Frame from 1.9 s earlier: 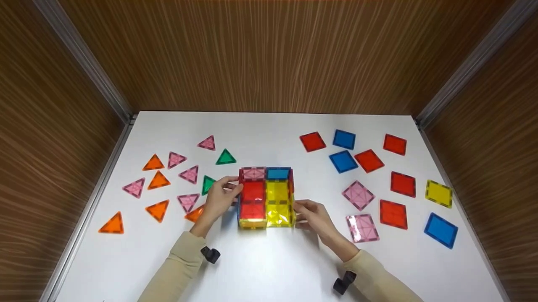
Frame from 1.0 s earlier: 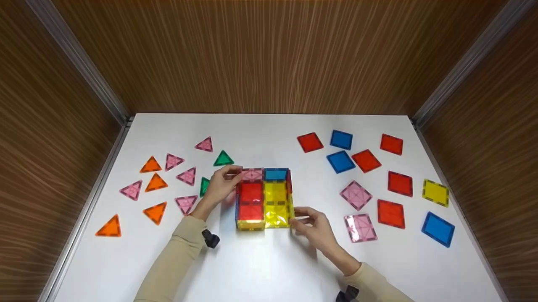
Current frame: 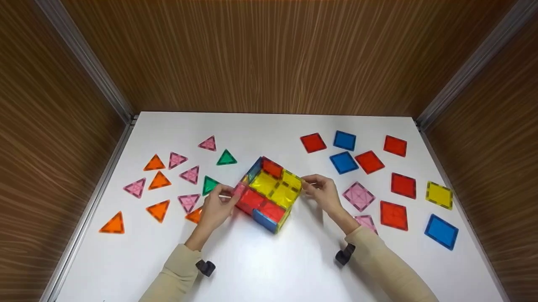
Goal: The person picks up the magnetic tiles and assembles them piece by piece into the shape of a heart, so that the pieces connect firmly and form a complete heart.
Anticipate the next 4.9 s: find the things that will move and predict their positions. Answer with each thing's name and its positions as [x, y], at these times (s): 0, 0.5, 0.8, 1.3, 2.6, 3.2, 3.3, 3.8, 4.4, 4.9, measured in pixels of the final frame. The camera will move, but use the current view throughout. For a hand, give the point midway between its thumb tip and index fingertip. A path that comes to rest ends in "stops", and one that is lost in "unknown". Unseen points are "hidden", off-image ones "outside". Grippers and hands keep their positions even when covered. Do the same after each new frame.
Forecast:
pink square tile: [366, 224] [366, 224] [366, 224] [366, 224] [362, 228] [350, 219] [346, 212] [317, 181] [295, 181] [300, 180]
left hand: [242, 189] [247, 178] [248, 181] [247, 193] [249, 186] stops
right hand: [306, 180] [308, 179] [305, 175] [298, 166] [365, 223] [352, 214] [347, 208] [324, 180] [300, 175] [310, 176]

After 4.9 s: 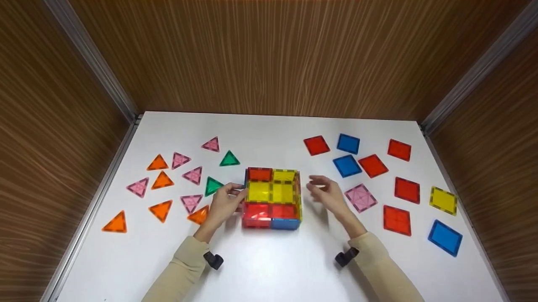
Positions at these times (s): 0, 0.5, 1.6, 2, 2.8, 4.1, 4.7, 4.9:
multicolored magnetic tile box: [272, 199] [273, 199] [286, 198] stops
pink square tile: [361, 198] [359, 197] [351, 185] [314, 170] [271, 179] stops
left hand: [252, 188] [251, 187] [264, 187] stops
right hand: [313, 179] [355, 192] [352, 185] [318, 173] [277, 182] [341, 160] [349, 164] [346, 165]

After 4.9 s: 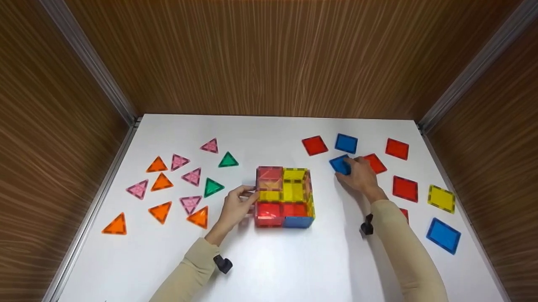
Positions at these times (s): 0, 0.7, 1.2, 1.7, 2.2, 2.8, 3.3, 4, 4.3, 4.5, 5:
blue square tile: [342, 165] [334, 163] [310, 169] [296, 180] stops
red square tile: [405, 214] [405, 214] [405, 214] [405, 214] [405, 214] [405, 214] [395, 219] [394, 220] [382, 217] [369, 212] [339, 198]
right hand: [344, 165] [335, 165] [313, 173] [299, 183] [301, 181] [353, 191] [389, 214] [394, 220] [382, 216] [371, 213] [341, 199]

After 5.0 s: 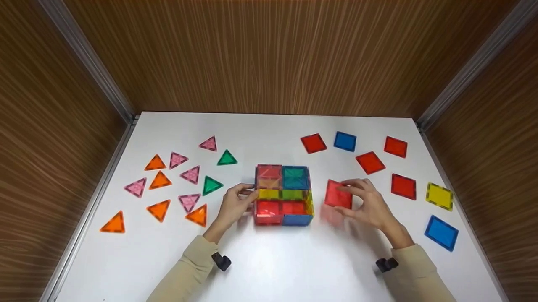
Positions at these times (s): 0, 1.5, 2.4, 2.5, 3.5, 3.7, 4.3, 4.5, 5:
red square tile: [339, 195] [269, 201] stops
red square tile: [371, 163] [371, 163] [371, 163] [371, 163] [369, 162] [368, 162] [350, 167] [342, 168] [307, 195]
right hand: [340, 197] [271, 205] [347, 167] [355, 164] [371, 164] [371, 163] [356, 171] [348, 172] [314, 198]

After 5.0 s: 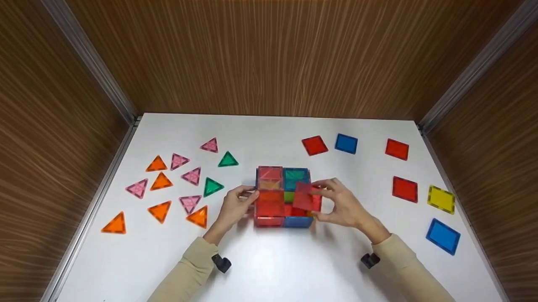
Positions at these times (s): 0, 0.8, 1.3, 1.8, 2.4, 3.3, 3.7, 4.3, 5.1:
multicolored magnetic tile box: [284, 197] [283, 197] [282, 181] [279, 164] [279, 159] stops
pink square tile: [270, 178] [270, 178] [269, 164] [267, 147] [267, 142] stops
blue square tile: [295, 178] [295, 178] [294, 164] [291, 147] stops
red square tile: [270, 203] [270, 203] [269, 185] [266, 167] [266, 162] stops
red square tile: [308, 197] [297, 203] [296, 186] [292, 168] [291, 163] stops
green triangle tile: [212, 186] [212, 186] [212, 186] [212, 186] [212, 186] [214, 187] [231, 194] [268, 210] [267, 210]
left hand: [263, 189] [264, 190] [264, 174] [261, 158] [258, 156] [223, 184] [239, 195] [274, 211] [222, 211]
right hand: [314, 200] [307, 207] [307, 189] [302, 171] [302, 166] [305, 168] [305, 168] [305, 168] [275, 206]

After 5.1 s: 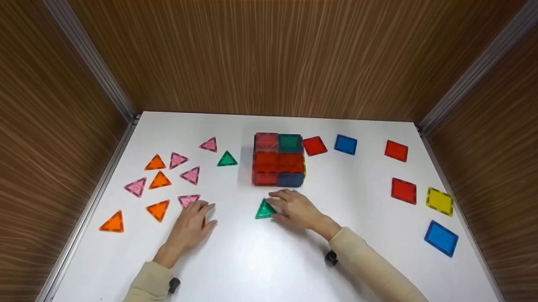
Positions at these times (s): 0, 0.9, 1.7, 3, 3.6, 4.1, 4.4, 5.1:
green triangle tile: [266, 211] [283, 214] [285, 215] [286, 215] stops
orange triangle tile: hidden [232, 214] [273, 209] stops
pink triangle tile: [188, 200] [188, 200] [188, 200] [190, 202] [231, 210] [262, 216] [268, 216] [266, 214]
left hand: [220, 211] [244, 215] [283, 211] [199, 202] [239, 210] [269, 218] [276, 218] [275, 209]
right hand: [274, 206] [288, 215] [291, 215] [291, 215] [291, 215] [291, 215] [292, 215] [290, 209]

